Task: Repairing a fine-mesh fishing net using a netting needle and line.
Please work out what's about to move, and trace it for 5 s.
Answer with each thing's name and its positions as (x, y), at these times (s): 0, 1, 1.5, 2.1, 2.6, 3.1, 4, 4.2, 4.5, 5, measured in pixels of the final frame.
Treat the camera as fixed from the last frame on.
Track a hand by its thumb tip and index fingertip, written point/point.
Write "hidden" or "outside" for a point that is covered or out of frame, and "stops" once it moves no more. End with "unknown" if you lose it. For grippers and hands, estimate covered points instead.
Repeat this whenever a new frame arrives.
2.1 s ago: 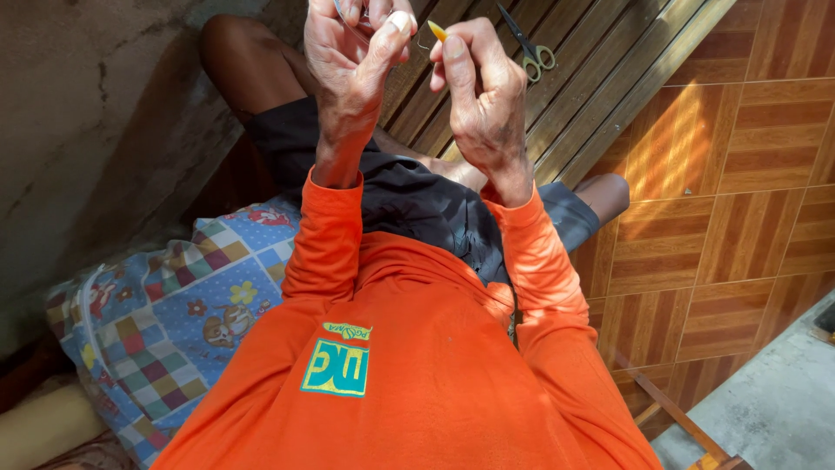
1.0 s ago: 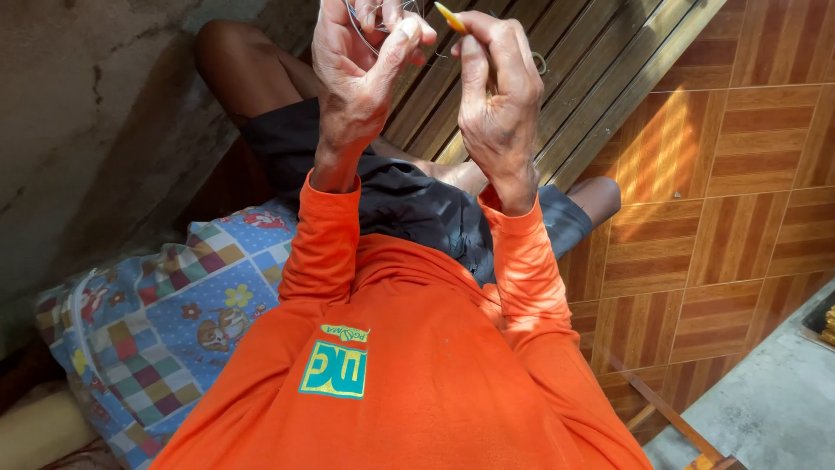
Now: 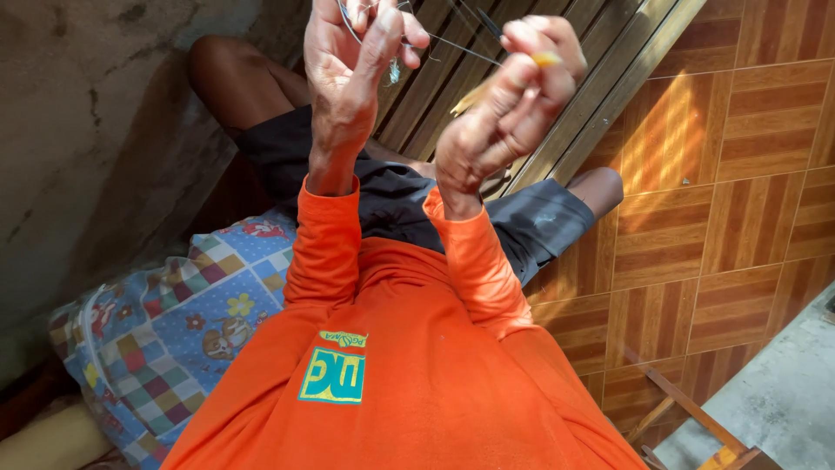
yellow bamboo netting needle: (485, 91) (571, 153) (477, 137) (463, 147) (456, 150) (449, 150) (511, 90) (454, 52) (433, 45) (455, 60)
fine-mesh fishing net: (385, 26) (382, 34) (386, 52) (392, 60) (402, 49) (403, 47) (396, 29) (402, 18) (397, 13) outside
left hand: (398, 16)/(368, 29) (357, 8)/(362, 23) (365, 25)/(377, 50) (377, 36)/(376, 74) (382, 43)/(382, 70) (380, 48)/(383, 56) (408, 45)/(370, 50) (404, 43)/(367, 50) (399, 41)/(365, 51) (417, 61)/(386, 75)
right hand: (505, 52)/(497, 17) (564, 135)/(567, 118) (441, 105)/(435, 85) (441, 114)/(429, 106) (442, 121)/(426, 116) (437, 121)/(421, 118) (488, 78)/(468, 69) (483, 45)/(468, 49) (457, 34)/(449, 46) (433, 60)/(457, 22)

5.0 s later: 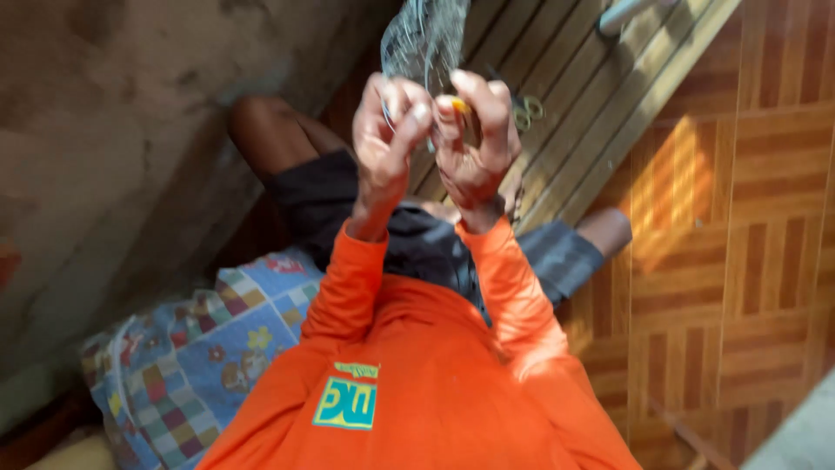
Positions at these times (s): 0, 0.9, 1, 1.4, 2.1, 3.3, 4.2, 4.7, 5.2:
yellow bamboo netting needle: (459, 107) (721, 165) (745, 164) (766, 166) (378, 219) (463, 79) (448, 61) (454, 67) (411, 94)
fine-mesh fishing net: (425, 42) (439, 23) (417, 12) (402, 13) (409, 25) (349, 19) (363, 42) (351, 50) (357, 63)
left hand: (425, 108)/(397, 120) (414, 84)/(417, 109) (394, 70)/(399, 94) (382, 66)/(383, 84) (397, 82)/(402, 95) (331, 45)/(347, 54) (323, 48)/(335, 66) (305, 58)/(321, 66) (316, 60)/(326, 70)
right hand: (440, 107)/(460, 75) (778, 173)/(802, 121) (792, 178)/(824, 131) (787, 187)/outside (398, 233)/(362, 229) (429, 78)/(419, 72) (402, 69)/(408, 76) (418, 58)/(426, 69) (426, 98)/(421, 101)

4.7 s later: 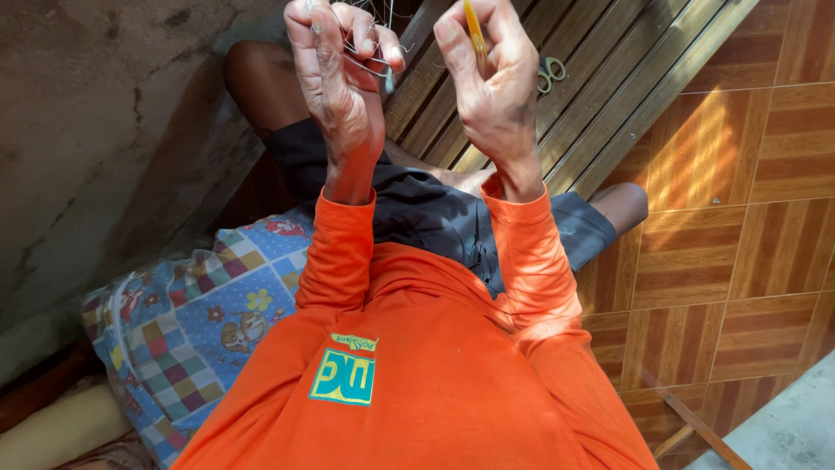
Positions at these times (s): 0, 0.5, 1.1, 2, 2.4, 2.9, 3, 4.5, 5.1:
yellow bamboo netting needle: (478, 39) (430, 67) (424, 45) (479, 25) (578, 50) (461, 25) (456, 26) (358, 12) (387, 19)
fine-mesh fishing net: (369, 16) (374, 30) (380, 16) (372, 7) (272, 11) (270, 20) (271, 23) (331, 24) (349, 22)
left hand: (320, 23)/(337, 33) (331, 25)/(342, 37) (344, 22)/(359, 32) (386, 3)/(388, 11) (292, 1)/(301, 14) (281, 7)/outside (277, 5)/outside (304, 7)/outside (304, 5)/outside
right hand: (440, 27)/(448, 40) (446, 72)/(440, 75) (434, 56)/(426, 53) (542, 20)/outside outside (440, 3)/outside (437, 5)/outside (413, 16)/(379, 0) (430, 49)/(397, 13)

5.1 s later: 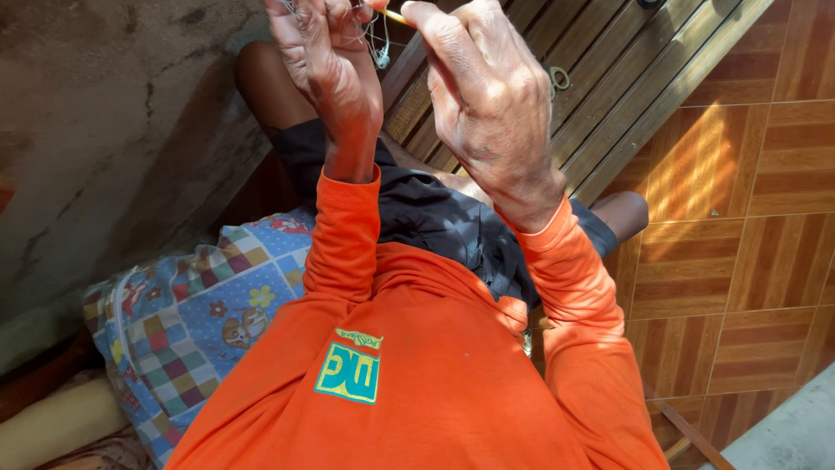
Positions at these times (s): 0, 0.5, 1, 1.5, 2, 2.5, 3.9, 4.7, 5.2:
yellow bamboo netting needle: (398, 18) (408, 46) outside hidden hidden hidden (344, 11) (379, 52) (409, 68)
fine-mesh fishing net: (359, 23) (364, 25) (307, 20) (306, 29) (285, 25) (286, 31) (274, 32) (345, 23) (351, 20)
left hand: (315, 5)/outside (314, 6)/outside (270, 16)/outside (288, 12)/outside (280, 15)/outside (287, 15)/outside (276, 21)/outside (308, 11)/(308, 7) (314, 9)/(323, 25)
right hand: (439, 49)/(408, 11) (422, 65)/(402, 37) (413, 9)/outside (423, 12)/outside outside (421, 10)/(400, 19) (408, 4)/outside (340, 75)/(370, 8) (436, 119)/(415, 51)

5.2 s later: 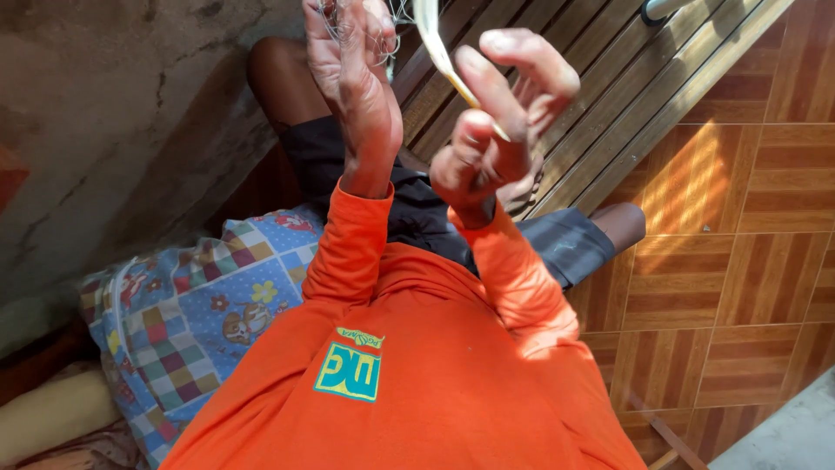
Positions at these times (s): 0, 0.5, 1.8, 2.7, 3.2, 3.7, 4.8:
yellow bamboo netting needle: (446, 68) (570, 183) (546, 109) (557, 93) (488, 115) (485, 65) (449, 46)
fine-mesh fishing net: (381, 21) (391, 21) (429, 45) (440, 36) (416, 35) (409, 39) (411, 43)
left hand: (346, 8)/(352, 24) (356, 13)/(355, 30) (391, 22)/(401, 24) (435, 43)/(393, 54) (451, 49)/(389, 51) (408, 27)/(387, 54) (418, 31)/(392, 51)
right hand: (469, 118)/(452, 53) (615, 206)/(574, 166) (516, 84)/(505, 92) (516, 72)/(515, 73) (457, 93)/(454, 85) (479, 67)/(463, 39) (459, 58)/(453, 48)

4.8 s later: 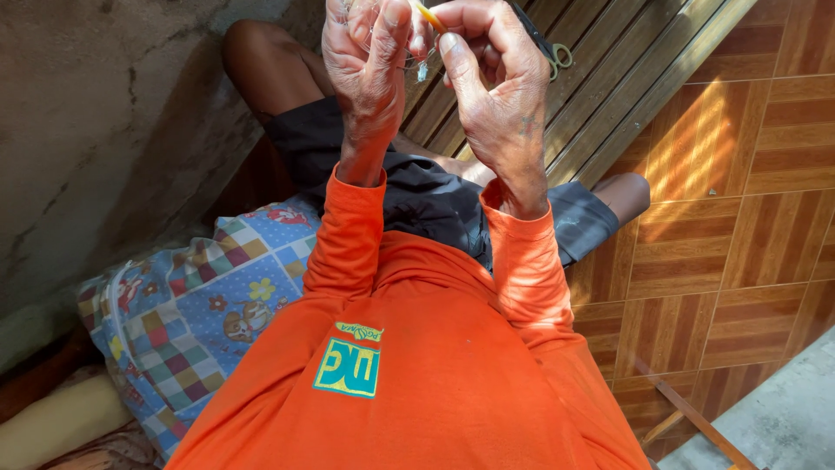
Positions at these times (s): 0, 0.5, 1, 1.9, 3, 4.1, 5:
yellow bamboo netting needle: (433, 21) (434, 38) (489, 75) (703, 170) (530, 157) (512, 150) (532, 152)
fine-mesh fishing net: (391, 21) (395, 21) (401, 31) (446, 46) (485, 51) (486, 42) (474, 46)
left hand: (397, 7)/(372, 31) (404, 6)/(378, 33) (426, 26)/(383, 35) (425, 21)/(409, 28) (452, 36)/(449, 20) (447, 46)/(439, 74) (437, 45)/(428, 64)
right hand: (446, 34)/(438, 23) (438, 46)/(432, 36) (516, 52)/(497, 16) (789, 228)/(761, 181) (500, 124)/(493, 115) (490, 127)/(481, 125) (497, 126)/(491, 123)

